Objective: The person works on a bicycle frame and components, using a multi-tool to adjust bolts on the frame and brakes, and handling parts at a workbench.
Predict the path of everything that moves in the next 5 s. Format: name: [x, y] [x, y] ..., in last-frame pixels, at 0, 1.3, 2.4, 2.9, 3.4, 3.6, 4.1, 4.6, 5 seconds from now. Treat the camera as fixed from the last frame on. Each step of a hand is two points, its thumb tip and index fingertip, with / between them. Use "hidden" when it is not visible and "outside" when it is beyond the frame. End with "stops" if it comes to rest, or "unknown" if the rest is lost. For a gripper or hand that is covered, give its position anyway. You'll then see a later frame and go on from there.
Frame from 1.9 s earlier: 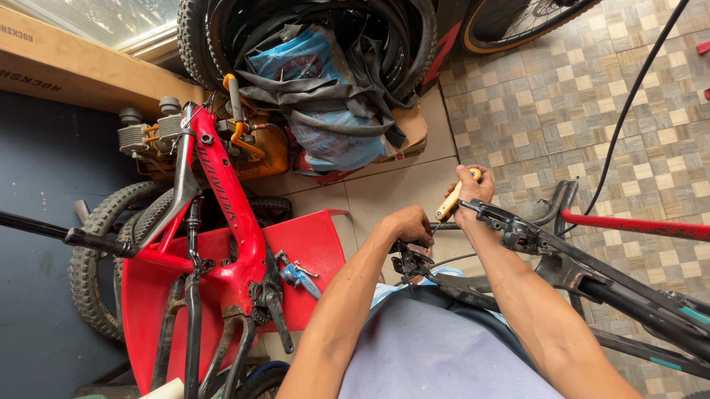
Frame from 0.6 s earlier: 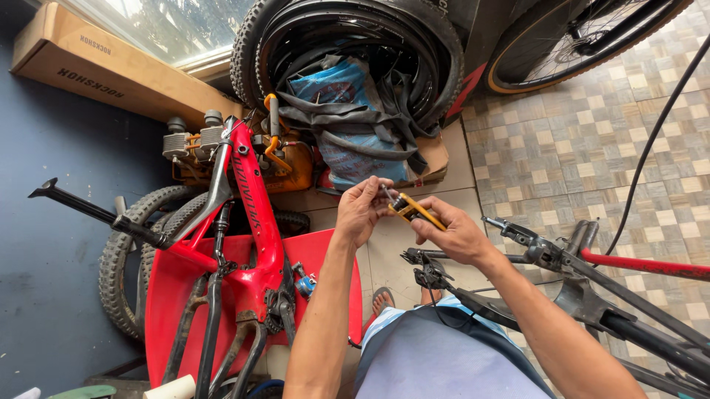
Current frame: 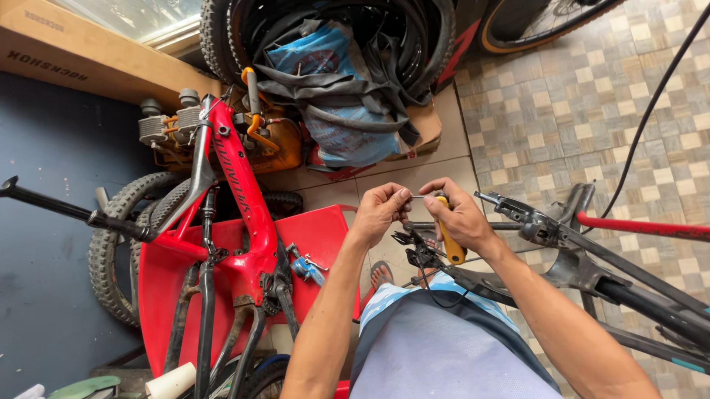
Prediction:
yellow folding hex multi-tool: [449, 233] [443, 239] [461, 255] [455, 253] [439, 224] [437, 217] [448, 221] [452, 218] [452, 213]
left hand: [406, 188]/[408, 196] [434, 265]/[433, 257] [432, 266]/[423, 260] [431, 265]/[430, 252] [434, 249]/[442, 246] [434, 251]/[442, 250] [436, 257]/[443, 260] [456, 252]/[445, 239] [447, 241]/[447, 242]
right hand: [425, 201]/[422, 198] [436, 249]/[433, 246] [471, 274]/[455, 243] [459, 274]/[458, 245] [433, 238]/[442, 220] [432, 225]/[432, 214] [444, 218]/[433, 207] [441, 215]/[438, 216] [450, 215]/[443, 207]

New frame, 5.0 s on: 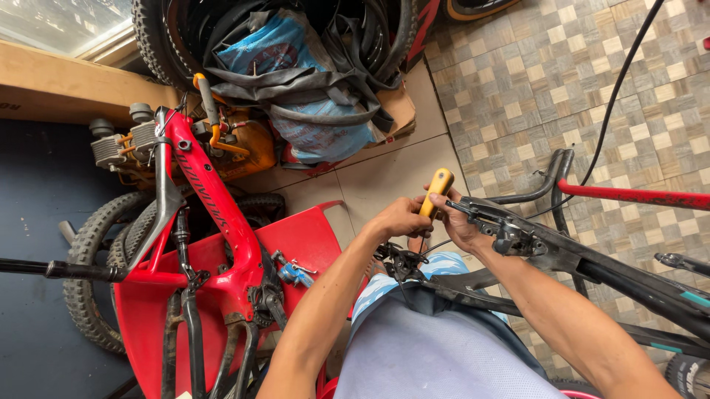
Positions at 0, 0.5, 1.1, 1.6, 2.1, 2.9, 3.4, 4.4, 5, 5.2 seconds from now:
yellow folding hex multi-tool: [436, 194] [432, 198] [436, 200] [441, 196] [432, 192] [431, 192] [439, 194] [461, 185] [445, 193] [446, 193]
left hand: [432, 224]/[433, 223] [431, 222]/[432, 220] [435, 217]/[438, 217] [444, 222]/[431, 224] [438, 225]/[426, 229] [425, 236]/[422, 236] [424, 239]/[422, 237] [420, 248]/[419, 243] [421, 247]/[415, 241] [418, 242]/[415, 239]
right hand: [434, 197]/[427, 188] [424, 190]/[432, 186] [435, 187]/[428, 184] [430, 192]/[439, 188] [422, 193]/[433, 182] [422, 187]/[439, 179] [428, 188]/[439, 181] [448, 173]/[459, 171] [431, 193]/[448, 175] [430, 193]/[448, 175]

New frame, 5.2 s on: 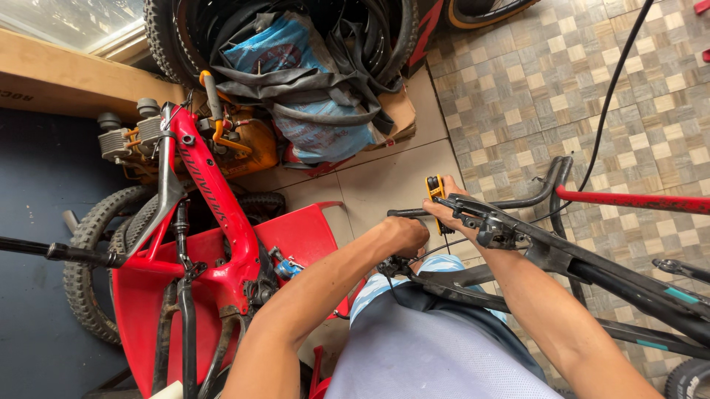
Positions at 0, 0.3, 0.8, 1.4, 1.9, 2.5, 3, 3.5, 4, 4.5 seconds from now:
yellow folding hex multi-tool: [439, 202] [437, 204] [440, 204] [439, 204] [434, 206] [417, 192] [379, 162] [390, 250] [450, 254] [455, 236]
left hand: [412, 250]/[409, 247] [414, 253]/[413, 251] [419, 255]/[411, 250] [419, 257]/[413, 252] [421, 240]/[415, 238] [367, 190]/[365, 194] [337, 185]/[353, 179] [376, 194]/[393, 200] [433, 166]/[446, 161] [447, 165]/[454, 166]
right hand: [424, 202]/[442, 185] [424, 204]/[441, 187] [425, 203]/[441, 186] [423, 204]/[438, 184] [421, 206]/[435, 188] [403, 199]/[416, 179] [355, 176]/[372, 150] [380, 264]/[403, 232] [446, 235]/[445, 218] [454, 217]/[454, 199]

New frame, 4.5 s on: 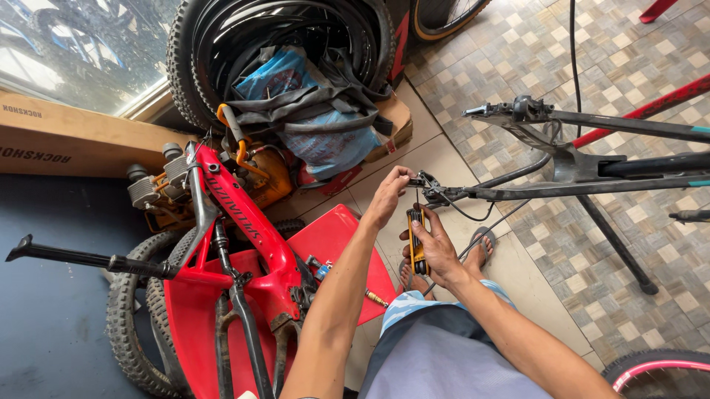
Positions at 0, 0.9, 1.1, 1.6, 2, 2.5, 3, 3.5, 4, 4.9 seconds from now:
yellow folding hex multi-tool: [418, 241] [421, 239] [422, 239] [427, 245] [420, 247] [415, 245] [428, 246] stops
left hand: [405, 178]/[412, 178] [414, 176]/[421, 179] [416, 185]/[419, 181] [420, 189]/[419, 185] [419, 181]/[420, 183] [418, 183]/[417, 183] [421, 191]/[420, 187] [417, 197]/[418, 189] stops
right hand: [414, 222]/[414, 207] [421, 221]/[417, 206] [422, 221]/[416, 208] [422, 219]/[412, 220] [406, 226]/[407, 229] [407, 237]/[408, 233] [413, 231]/[413, 231] [414, 240]/[418, 240] [414, 243]/[419, 245] [415, 245]/[417, 247]

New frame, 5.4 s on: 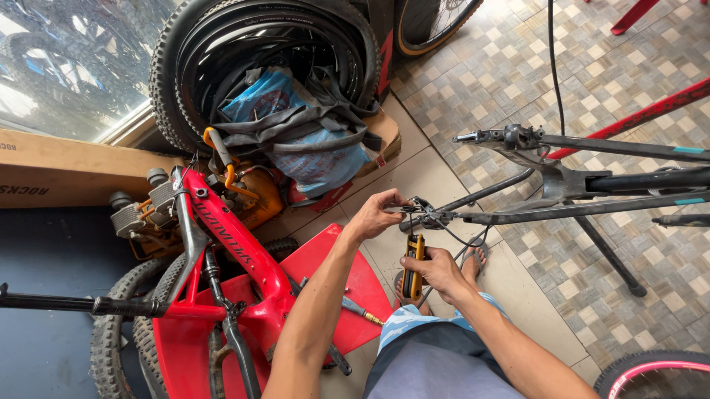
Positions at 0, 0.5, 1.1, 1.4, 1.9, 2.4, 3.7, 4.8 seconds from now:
yellow folding hex multi-tool: [414, 266] [414, 265] [413, 268] [411, 268] [409, 269] [407, 278] [411, 283] [426, 300]
black derailleur cage plate: [401, 209] [402, 208] [401, 209] [399, 209] [399, 210] [398, 211] [406, 222] [338, 214]
left hand: [401, 216]/[401, 208] [401, 215]/[400, 207] [400, 216]/[400, 209] [400, 218]/[398, 210] [399, 219]/[399, 211] [400, 220]/[397, 212] [400, 227]/[398, 220] [322, 213]/[328, 209]
right hand: [403, 259]/[407, 261] [407, 266]/[405, 250] [403, 255]/[400, 253] [399, 261]/[403, 256] [403, 253]/[398, 249] [391, 256]/[394, 255] [417, 250]/[414, 254] [419, 279]/[420, 277]

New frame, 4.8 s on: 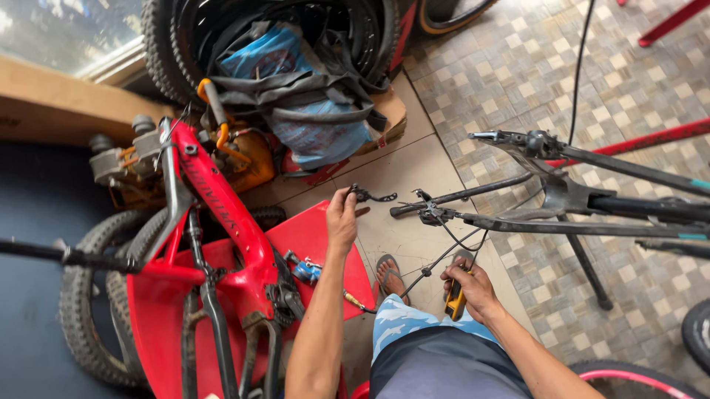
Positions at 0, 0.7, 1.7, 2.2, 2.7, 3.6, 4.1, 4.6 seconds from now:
yellow folding hex multi-tool: [457, 290] [463, 233] [425, 188] [421, 182] [418, 176] [391, 193] [382, 194] [397, 243]
black derailleur cage plate: [372, 196] [395, 262] [328, 239] [310, 230] [293, 221] [356, 206] [362, 213] [394, 274]
small black toothed pulley wheel: hidden hidden [425, 181] [421, 175] [417, 170] [376, 180] [369, 177] [371, 228]
left hand: [356, 194]/[362, 191] [368, 249]/[378, 249] [329, 243]/[326, 240] [294, 206]/[289, 204] [278, 202]/[271, 201] [365, 190]/[364, 186] [359, 216]/[358, 214] [397, 271]/[396, 272]
right hand: [450, 268]/[451, 267] [441, 226]/[440, 224] [418, 192]/[428, 180] unknown

